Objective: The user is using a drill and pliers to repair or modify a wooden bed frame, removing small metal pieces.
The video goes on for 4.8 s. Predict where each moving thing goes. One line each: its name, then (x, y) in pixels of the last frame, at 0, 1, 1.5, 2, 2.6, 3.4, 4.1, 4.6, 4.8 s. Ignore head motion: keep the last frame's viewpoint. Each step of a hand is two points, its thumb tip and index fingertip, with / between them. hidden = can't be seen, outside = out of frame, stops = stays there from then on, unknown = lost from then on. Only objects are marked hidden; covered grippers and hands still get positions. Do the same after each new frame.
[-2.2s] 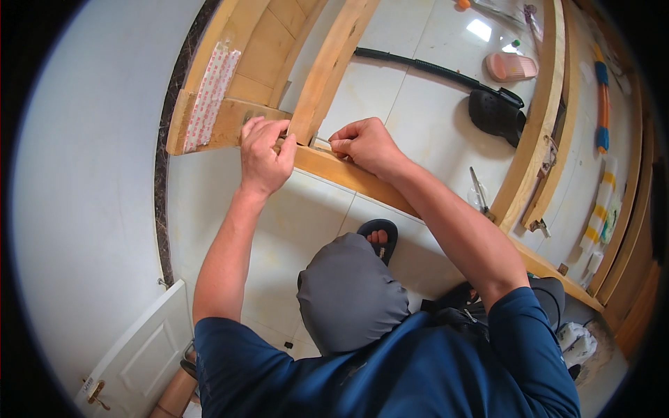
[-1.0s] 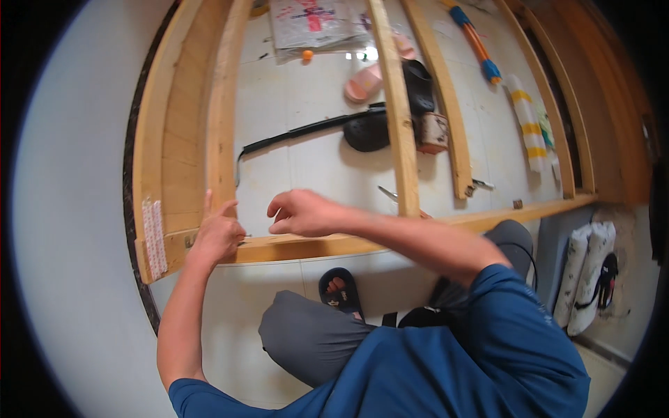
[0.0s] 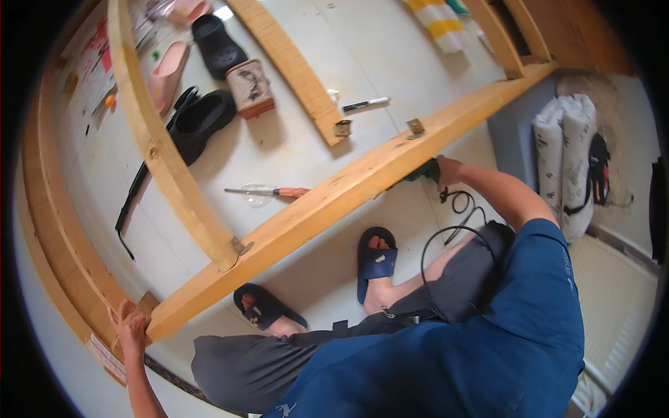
green electric drill: (424, 170) (478, 137) (181, 252) (167, 228) (178, 239) (192, 250) (190, 259) (185, 267) (183, 269)
left hand: (143, 316)/(143, 317) (149, 307)/(150, 308) (154, 306)/(158, 306) (154, 304)/(157, 303) (152, 302)/(154, 301) stops
right hand: (441, 191)/(442, 162) (549, 205)/(524, 111) (182, 308)/(186, 259) (177, 285)/(175, 237) (195, 293)/(186, 254) (194, 286)/(195, 254) (192, 290)/(196, 268) (188, 295)/(190, 280) (187, 296)/(189, 286)

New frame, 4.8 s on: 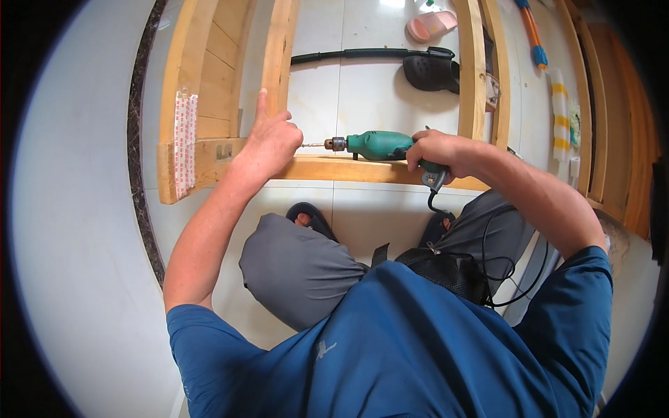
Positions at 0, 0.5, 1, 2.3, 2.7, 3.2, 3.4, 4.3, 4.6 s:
green electric drill: (382, 145) (385, 143) (386, 145) (391, 148) (392, 148) (400, 150) (391, 155) stops
left hand: (283, 142)/(288, 146) (281, 143)/(286, 149) (285, 144)/(287, 146) (410, 169)/(405, 139) (412, 168)/(403, 140) (416, 167)/(408, 144) (406, 168)/(400, 142) (419, 171)/(401, 145) (421, 172)/(400, 146)

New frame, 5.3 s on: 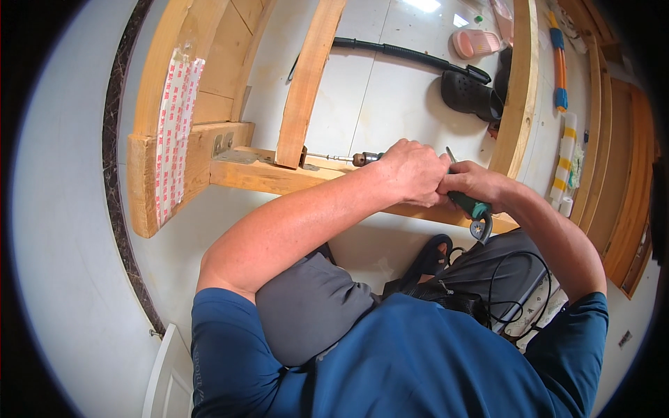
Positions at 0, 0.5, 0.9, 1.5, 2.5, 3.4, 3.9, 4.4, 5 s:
left hand: (443, 199)/(430, 170) (442, 199)/(430, 169) (445, 203)/(429, 170) (447, 212)/(428, 171) (441, 213)/(425, 172) stops

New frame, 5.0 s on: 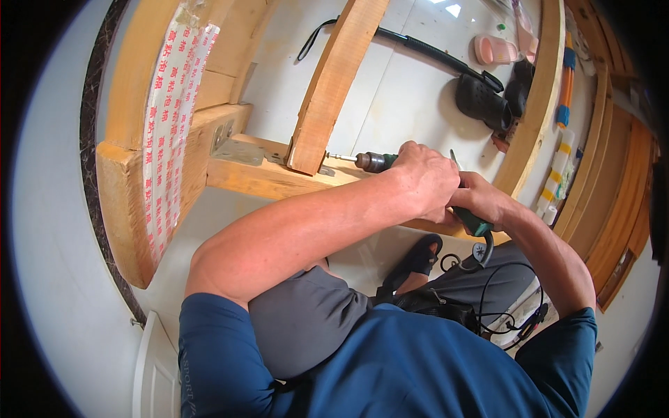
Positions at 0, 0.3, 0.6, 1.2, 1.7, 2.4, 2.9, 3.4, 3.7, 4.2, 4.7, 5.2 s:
green electric drill: (425, 182) (425, 182) (424, 182) (420, 185) (422, 178) (418, 177) (418, 177) (418, 177) (417, 176) (418, 174) (446, 172) (505, 190)
right hand: (441, 200)/(439, 196) (441, 200)/(439, 196) (442, 200)/(440, 197) (435, 196)/(436, 196) (430, 199)/(437, 201) (436, 204)/(441, 200) (436, 203)/(442, 199) (436, 202)/(442, 198) (434, 200)/(441, 198) (434, 202)/(440, 197) (456, 192)/(459, 198) (505, 201)/(479, 212)

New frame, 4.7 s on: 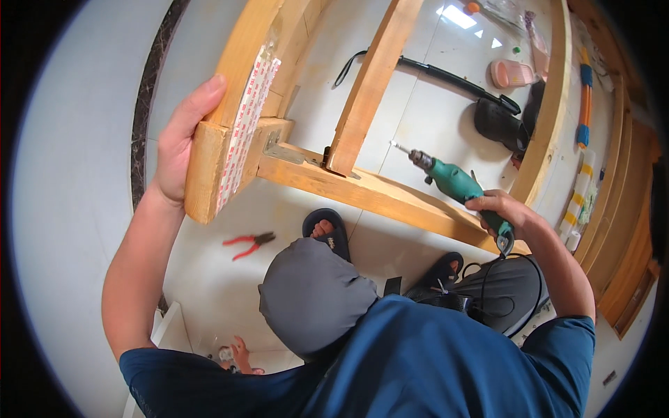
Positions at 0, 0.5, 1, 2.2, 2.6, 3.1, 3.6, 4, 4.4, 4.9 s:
green electric drill: (458, 183) (499, 188) (504, 212) (443, 269) (411, 230) (408, 177) (400, 186) stops
red-handled pliers: (251, 242) (251, 242) (251, 242) (251, 242) (309, 200) (335, 242) (434, 267) (605, 301) (610, 276) (565, 204)
loose wooden slat with metal bracket: hidden (550, 158) (550, 158) (550, 158) (550, 158) (550, 158) (550, 158) (550, 158) (550, 158) (562, 134)
left hand: (206, 83)/(252, 79) (344, 147)/(324, 104) (358, 101)/(347, 86) (264, 199)/(262, 180) (260, 195)/(258, 184) (262, 222)/(259, 219) (279, 231)/(285, 229) (527, 278)/(534, 260) (531, 244)/(537, 229) (509, 242)/(503, 242)
right hand: (468, 202)/(473, 210) (511, 208)/(490, 221) (514, 237)/(495, 242) (456, 287)/(448, 286) (408, 239)/(413, 236) (398, 191)/(396, 186) (405, 237)/(407, 223) (516, 306)/(507, 264) (564, 231)/(559, 219) (517, 180)/(522, 183)

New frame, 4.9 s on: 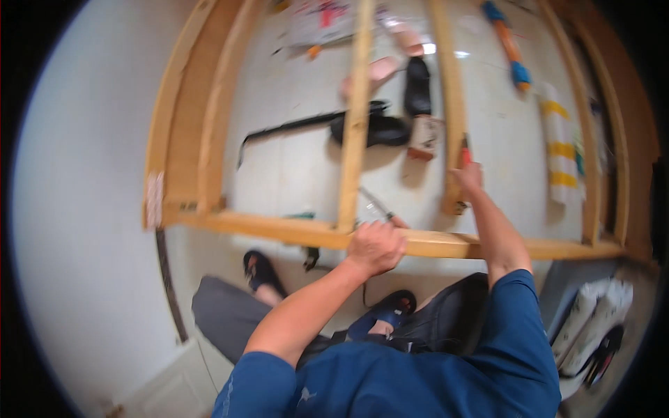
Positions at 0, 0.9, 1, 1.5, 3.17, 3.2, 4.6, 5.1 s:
red-handled pliers: (466, 157) (448, 152) (447, 150) (449, 140) (447, 257) (445, 257) (391, 339) (392, 323)
loose wooden slat with metal bracket: (452, 89) (431, 75) (433, 70) (437, 70) (411, 156) (410, 154) (410, 171) (411, 169)
left hand: (389, 240)/(379, 242) (389, 241)/(379, 242) (387, 241)/(377, 243) (388, 236)/(378, 239) (386, 263)/(384, 257) (390, 265)/(390, 261) (388, 235)/(402, 242) (376, 235)/(405, 247)
right hand: (434, 171)/(448, 171) (438, 173)/(456, 166) (434, 171)/(455, 163) (435, 170)/(462, 160) (435, 275)/(433, 272) (435, 276)/(433, 275) (397, 342)/(390, 339) (399, 323)/(385, 313)

